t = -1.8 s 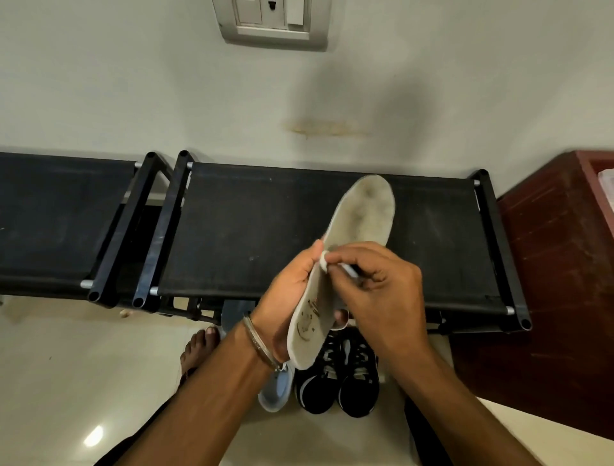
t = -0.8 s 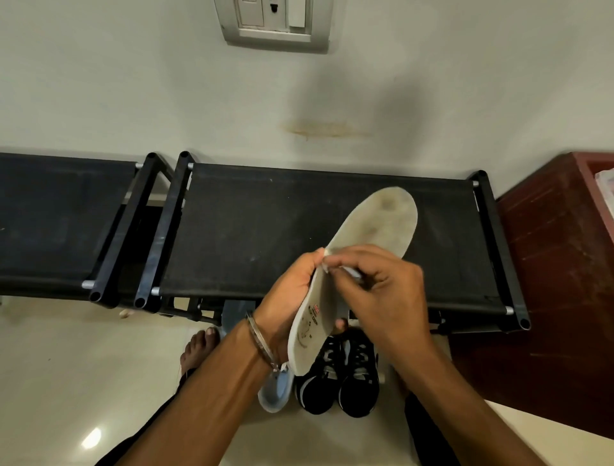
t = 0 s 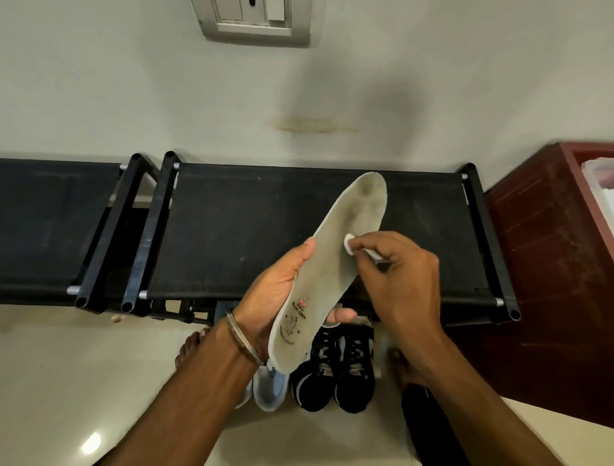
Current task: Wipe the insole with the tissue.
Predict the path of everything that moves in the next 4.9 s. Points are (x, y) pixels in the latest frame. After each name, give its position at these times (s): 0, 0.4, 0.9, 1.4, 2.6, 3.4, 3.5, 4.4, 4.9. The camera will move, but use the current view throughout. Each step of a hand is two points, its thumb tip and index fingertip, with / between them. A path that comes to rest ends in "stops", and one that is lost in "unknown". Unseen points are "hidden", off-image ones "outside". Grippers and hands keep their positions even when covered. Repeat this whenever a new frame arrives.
dirty grey insole: (328, 267) (319, 266) (309, 259) (314, 251) (312, 249) (300, 290) (305, 294) (303, 293) (308, 298)
white tissue: (350, 245) (340, 249) (340, 260) (331, 249) (338, 249) (332, 256) (353, 244) (359, 241) (362, 241)
left hand: (310, 241)/(348, 245) (306, 241)/(346, 244) (294, 234)/(332, 239) (300, 237)/(328, 233) (291, 239)/(321, 241) (295, 240)/(334, 241) (302, 242)/(340, 243) (305, 235)/(343, 242) (316, 236)/(356, 252)
right hand: (348, 253)/(343, 247) (348, 254)/(343, 245) (347, 265)/(340, 257) (335, 259)/(331, 248) (344, 254)/(339, 246) (344, 259)/(338, 253) (360, 248)/(355, 240) (362, 248)/(359, 239) (366, 246)/(364, 238)

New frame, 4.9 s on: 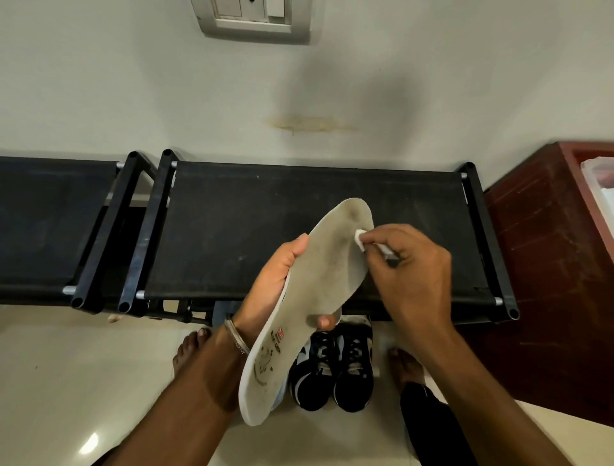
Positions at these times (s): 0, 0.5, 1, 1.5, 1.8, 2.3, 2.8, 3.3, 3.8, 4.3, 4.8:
dirty grey insole: (307, 298) (308, 310) (316, 323) (312, 322) (310, 323) (309, 322) (318, 324) (313, 329) (299, 327) (318, 331) (288, 289)
white tissue: (362, 240) (368, 234) (369, 231) (339, 237) (337, 239) (355, 235) (372, 223) (329, 238) (293, 265) (350, 248) (268, 327)
left hand: (315, 235)/(355, 252) (317, 245)/(358, 258) (324, 244)/(363, 258) (320, 245)/(363, 257) (320, 243)/(361, 255) (311, 241)/(357, 252) (324, 243)/(360, 258) (323, 247)/(357, 261) (301, 240)/(347, 254) (316, 244)/(364, 260) (267, 225)/(311, 232)
right hand: (365, 245)/(363, 237) (368, 238)/(366, 232) (373, 235)/(367, 227) (349, 245)/(343, 232) (346, 248)/(339, 236) (354, 242)/(347, 233) (379, 228)/(375, 216) (347, 247)/(339, 235) (305, 278)/(295, 270) (362, 254)/(353, 247) (281, 335)/(273, 332)

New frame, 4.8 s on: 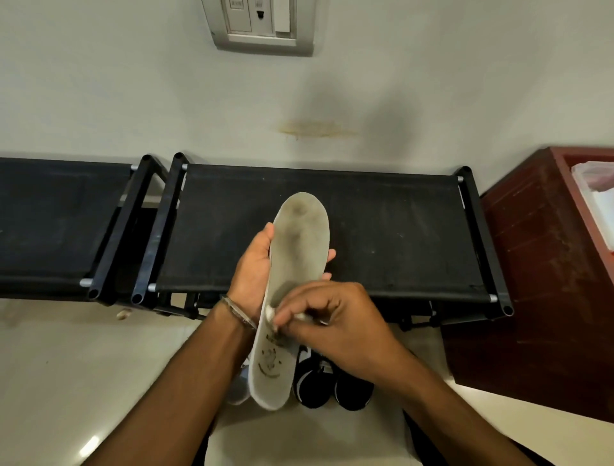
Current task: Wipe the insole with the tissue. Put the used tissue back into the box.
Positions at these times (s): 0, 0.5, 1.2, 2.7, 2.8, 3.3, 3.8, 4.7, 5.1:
dirty grey insole: (291, 283) (315, 303) (402, 440) (387, 312) (385, 312) (391, 315) (387, 317) (377, 325) (377, 325)
white tissue: (272, 315) (371, 338) outside hidden hidden (412, 321) (357, 331) (317, 240) (317, 244)
left hand: (272, 222)/(313, 230) (293, 252)/(328, 260) (374, 433)/(382, 426) (373, 287)/(372, 286) (370, 285)/(368, 285) (368, 305)/(374, 303) (346, 336)/(342, 317) (313, 246)/(313, 243) (303, 243)/(309, 243)
right hand: (284, 323)/(277, 319) (370, 334)/(349, 319) outside/(423, 449) (402, 297)/(404, 301) (401, 297)/(404, 301) (414, 323)/(406, 314) (362, 329)/(366, 315) (328, 240)/(321, 236) (313, 242)/(313, 233)

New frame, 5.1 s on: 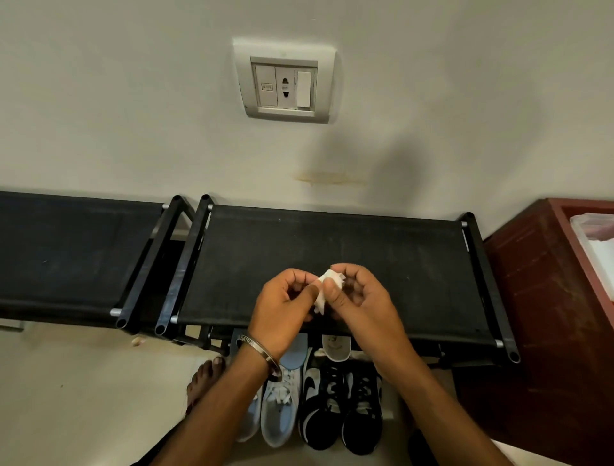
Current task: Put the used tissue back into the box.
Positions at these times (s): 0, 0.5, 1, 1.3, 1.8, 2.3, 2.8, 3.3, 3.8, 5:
white tissue: (328, 286) (331, 293) (328, 289) (328, 292) (325, 284) (326, 286) (329, 278) (334, 280) (343, 271) (322, 275)
left hand: (315, 284)/(321, 284) (317, 281)/(322, 275) (316, 280)/(323, 276) (320, 281)/(322, 281) (309, 276)/(312, 274) (313, 278)/(306, 274) (308, 275)/(316, 270) (315, 273)/(311, 269) (332, 286)/(329, 281) (298, 273)/(299, 266)
right hand: (325, 285)/(325, 276) (326, 287)/(325, 276) (330, 294)/(329, 272) (325, 297)/(326, 276) (341, 281)/(331, 280) (335, 283)/(328, 279) (343, 276)/(336, 272) (347, 278)/(341, 275) (342, 275)/(341, 265) (351, 265)/(332, 266)

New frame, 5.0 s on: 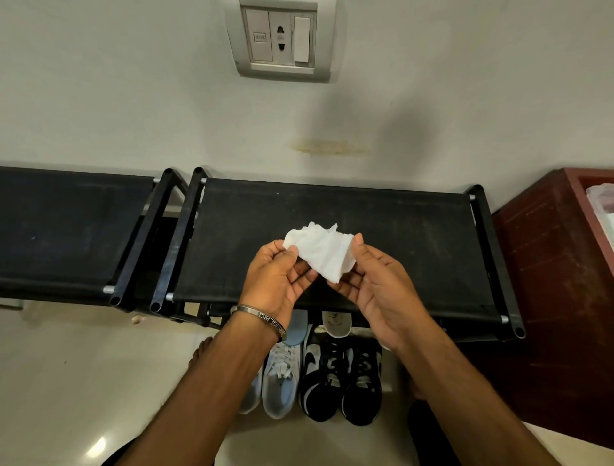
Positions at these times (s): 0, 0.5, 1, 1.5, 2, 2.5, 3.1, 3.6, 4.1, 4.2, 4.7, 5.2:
white tissue: (322, 250) (338, 252) (333, 247) (340, 261) (336, 260) (338, 265) (331, 264) (331, 271) (330, 277) (327, 275) (331, 275) (337, 266)
left hand: (296, 248)/(298, 241) (298, 239)/(291, 249) (302, 245)/(306, 244) (322, 254)/(326, 253) (314, 250)/(323, 250) (323, 256)/(334, 254) (315, 250)/(318, 251) (321, 250)/(314, 248) (315, 250)/(314, 251) (309, 248)/(307, 248) (316, 249)/(309, 243) (343, 256)/(332, 256)
right hand: (354, 238)/(333, 241) (352, 246)/(346, 239) (357, 248)/(351, 246) (351, 250)/(349, 247) (349, 250)/(348, 247) (350, 247)/(338, 251) (352, 246)/(339, 252) (348, 249)/(335, 256) (350, 248)/(337, 256) (352, 248)/(339, 256) (352, 247)/(339, 249) (351, 251)/(342, 249)

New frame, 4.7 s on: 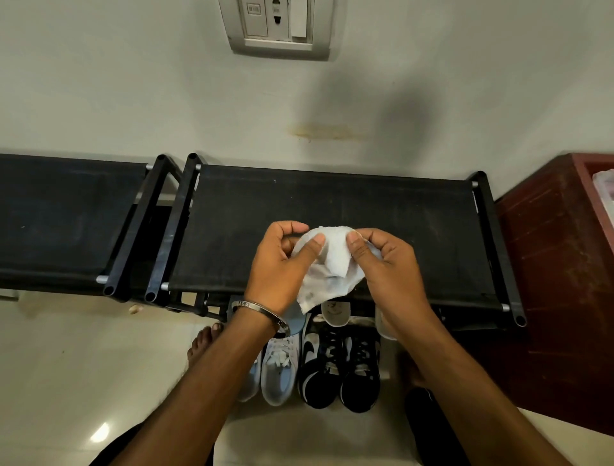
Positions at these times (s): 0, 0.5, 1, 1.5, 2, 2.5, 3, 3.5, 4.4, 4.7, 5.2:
white tissue: (330, 263) (337, 255) (335, 264) (338, 255) (336, 265) (340, 249) (338, 250) (339, 267) (338, 253) (337, 253) (332, 257)
left hand: (315, 237)/(307, 231) (343, 244)/(332, 243) (318, 233)/(332, 242) (305, 231)/(311, 235) (322, 238)/(330, 242) (318, 224)/(324, 238) (315, 237)/(318, 246) (327, 243)/(324, 247) (316, 237)/(313, 244) (304, 235)/(302, 240) (296, 230)/(295, 228)
right hand: (352, 234)/(339, 237) (351, 239)/(342, 236) (348, 241)/(341, 240) (364, 231)/(357, 232) (341, 241)/(340, 242) (355, 237)/(350, 234) (354, 238)/(350, 236) (344, 241)/(340, 244) (362, 233)/(356, 231) (369, 228)/(362, 229) (352, 243)/(343, 239)

